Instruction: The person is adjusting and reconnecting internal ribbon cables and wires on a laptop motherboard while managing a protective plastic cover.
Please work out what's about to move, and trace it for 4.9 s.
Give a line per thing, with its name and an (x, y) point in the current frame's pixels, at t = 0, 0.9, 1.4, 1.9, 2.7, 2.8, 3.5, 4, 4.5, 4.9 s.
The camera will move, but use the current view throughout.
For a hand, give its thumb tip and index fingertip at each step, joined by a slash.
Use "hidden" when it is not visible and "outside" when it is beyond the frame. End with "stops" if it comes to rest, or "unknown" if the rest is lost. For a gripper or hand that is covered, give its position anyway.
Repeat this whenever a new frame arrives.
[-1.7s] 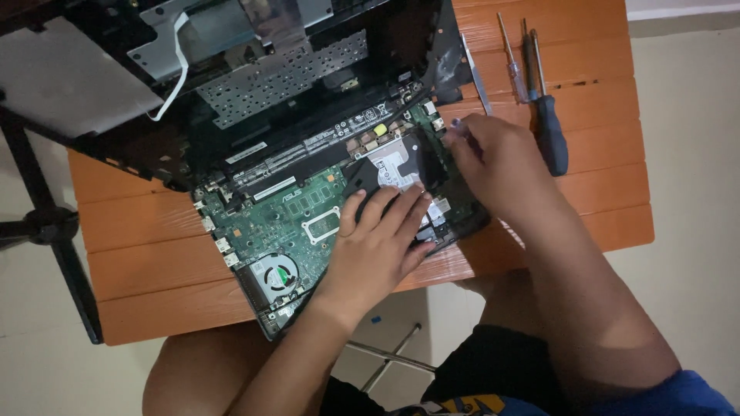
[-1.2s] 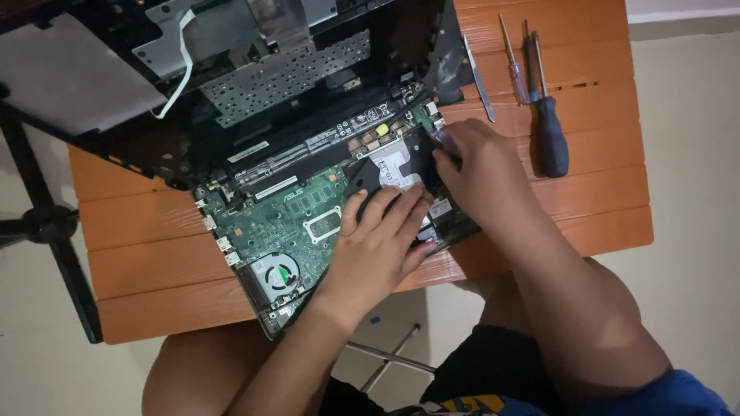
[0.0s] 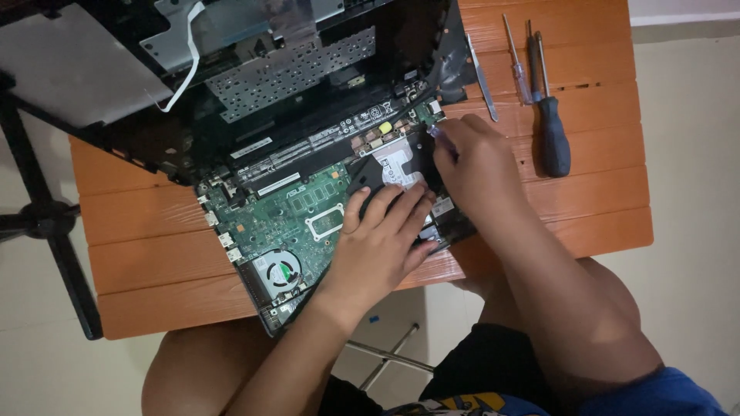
small screwdriver with clear purple handle: (437, 134) (430, 133) (431, 135) (448, 135) (452, 142) (451, 142) (454, 137) (454, 130) (451, 138) (454, 147)
right hand: (444, 146)/(438, 131) (440, 141)/(431, 126) (437, 149)/(427, 128) (449, 152)/(434, 142) (458, 164)/(437, 136) (456, 167)/(435, 137) (450, 161)/(441, 137) (450, 151)/(450, 128) (447, 165)/(449, 137) (448, 174)/(459, 146)

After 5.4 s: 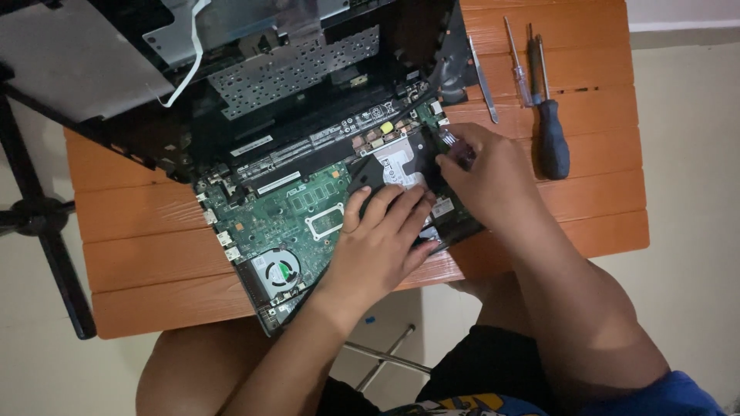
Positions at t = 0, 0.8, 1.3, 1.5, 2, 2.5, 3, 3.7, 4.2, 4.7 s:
small screwdriver with clear purple handle: (449, 138) (452, 136) (442, 141) (444, 139) (444, 140) (449, 138) (450, 138) (435, 147) (441, 152) (445, 155)
right hand: (439, 161)/(447, 138) (446, 162)/(450, 156) (448, 154)/(441, 140) (446, 153)/(446, 129) (447, 155)/(447, 140) (443, 154)/(446, 137) (441, 159)/(444, 144) (439, 163)/(432, 150) (444, 173)/(445, 152) (453, 164)/(450, 160)

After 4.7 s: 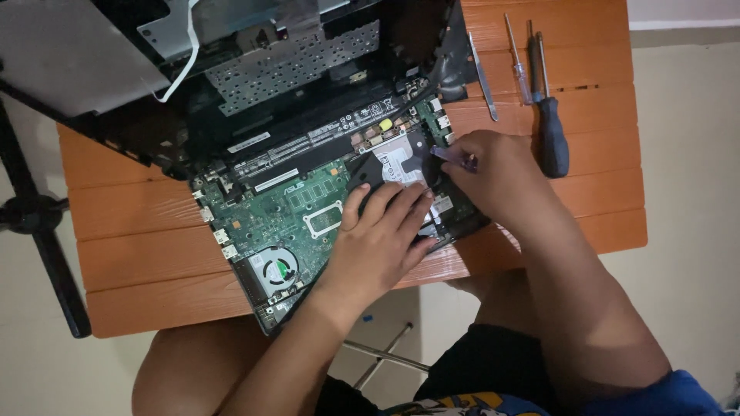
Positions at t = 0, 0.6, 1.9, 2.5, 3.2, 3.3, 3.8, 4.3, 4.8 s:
small screwdriver with clear purple handle: (443, 154) (441, 155) (436, 136) (408, 142) stops
black precision screwdriver with yellow cap: (533, 61) (533, 61) (533, 61) (533, 61) (533, 61) (533, 61) (548, 95) (527, 128) (527, 134)
left hand: (435, 238)/(431, 195) (435, 237)/(433, 194) (433, 243)/(430, 180) (431, 231)/(419, 200) (435, 230)/(426, 180) (433, 234)/(424, 182) (434, 240)/(425, 186) (434, 241)/(426, 186) (344, 210)/(347, 186)
right hand: (452, 163)/(449, 159) (454, 172)/(446, 161) (446, 157)/(437, 137) (419, 178)/(404, 170) (436, 116)/(425, 107) (445, 119)/(436, 108) (554, 121)/(562, 115) (523, 154)/(532, 147) (465, 156)/(475, 145)

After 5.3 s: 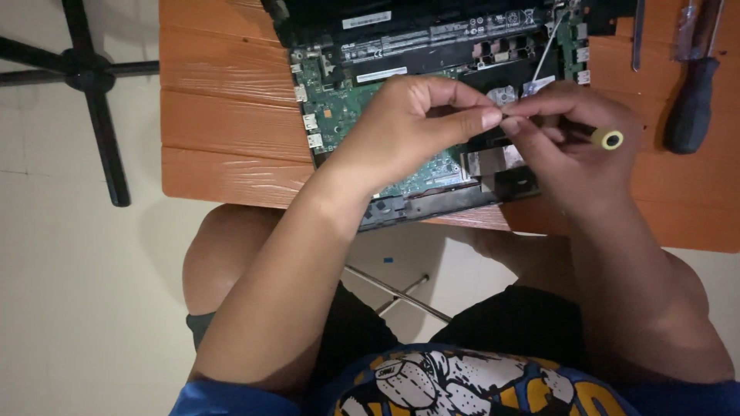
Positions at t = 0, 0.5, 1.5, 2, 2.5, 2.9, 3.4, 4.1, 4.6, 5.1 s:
black precision screwdriver with yellow cap: (582, 132) (568, 156) (458, 201) (469, 203) (554, 134) (535, 128) (506, 138) (502, 147) (498, 153) (502, 155)
left hand: (489, 122)/(493, 118) (489, 131)/(496, 125) (409, 163)/(411, 138) (415, 172)/(414, 142) (416, 173)/(412, 147) (416, 172)/(408, 147) (419, 173)/(410, 147) (439, 164)/(429, 144) (519, 175)/(518, 147) (514, 166)/(517, 151)
right hand: (509, 128)/(517, 115) (505, 134)/(510, 121) (455, 234)/(452, 179) (453, 243)/(449, 192) (547, 140)/(518, 149) (519, 139)/(512, 138) (496, 147)/(489, 147) (487, 159)/(480, 158) (490, 181)/(488, 162) (492, 179)/(491, 168)

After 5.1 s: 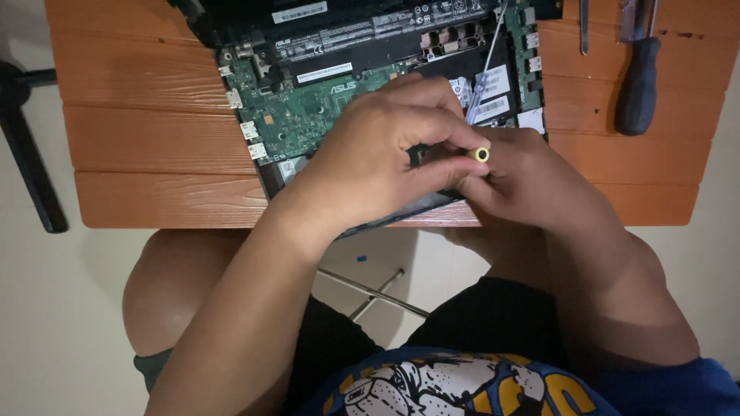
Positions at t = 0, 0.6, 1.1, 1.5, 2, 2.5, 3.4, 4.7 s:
left hand: (475, 170)/(476, 154) (477, 172)/(481, 152) (476, 168)/(480, 152) (475, 170)/(480, 155) (475, 171)/(483, 154) (472, 174)/(483, 153) (469, 174)/(487, 157) (458, 163)/(477, 142)
right hand: (454, 178)/(453, 167) (457, 179)/(454, 168) (455, 177)/(452, 166) (454, 178)/(451, 166) (451, 177)/(444, 154) (454, 176)/(448, 154) (445, 180)/(466, 166) (445, 164)/(471, 162)

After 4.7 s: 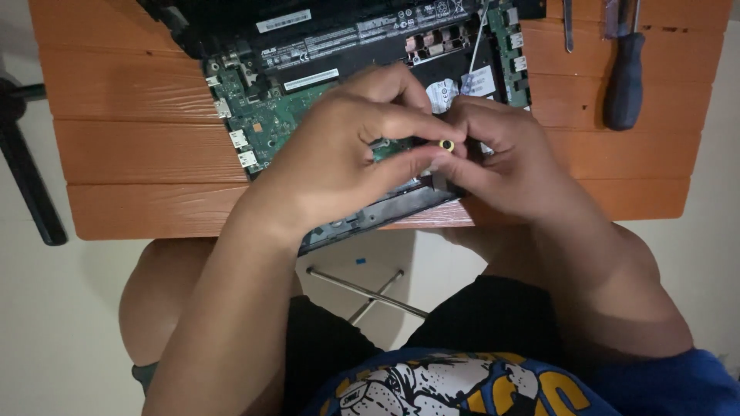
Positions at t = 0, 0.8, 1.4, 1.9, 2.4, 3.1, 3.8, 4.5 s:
black precision screwdriver with yellow cap: (439, 147) (441, 151) (444, 153) (441, 152) (443, 153) (627, 8) hidden hidden
left hand: (438, 163)/(455, 141) (441, 169)/(461, 148) (440, 168)/(466, 146) (439, 170)/(454, 148) (444, 169)/(462, 149) (363, 33)/outside (319, 13)/(316, 28) outside
right hand: (431, 164)/(456, 161) (429, 175)/(438, 158) (425, 174)/(444, 163) (429, 173)/(429, 153) (431, 174)/(436, 161) (612, 28)/(610, 10) (595, 113)/(601, 94) (602, 94)/(598, 100)

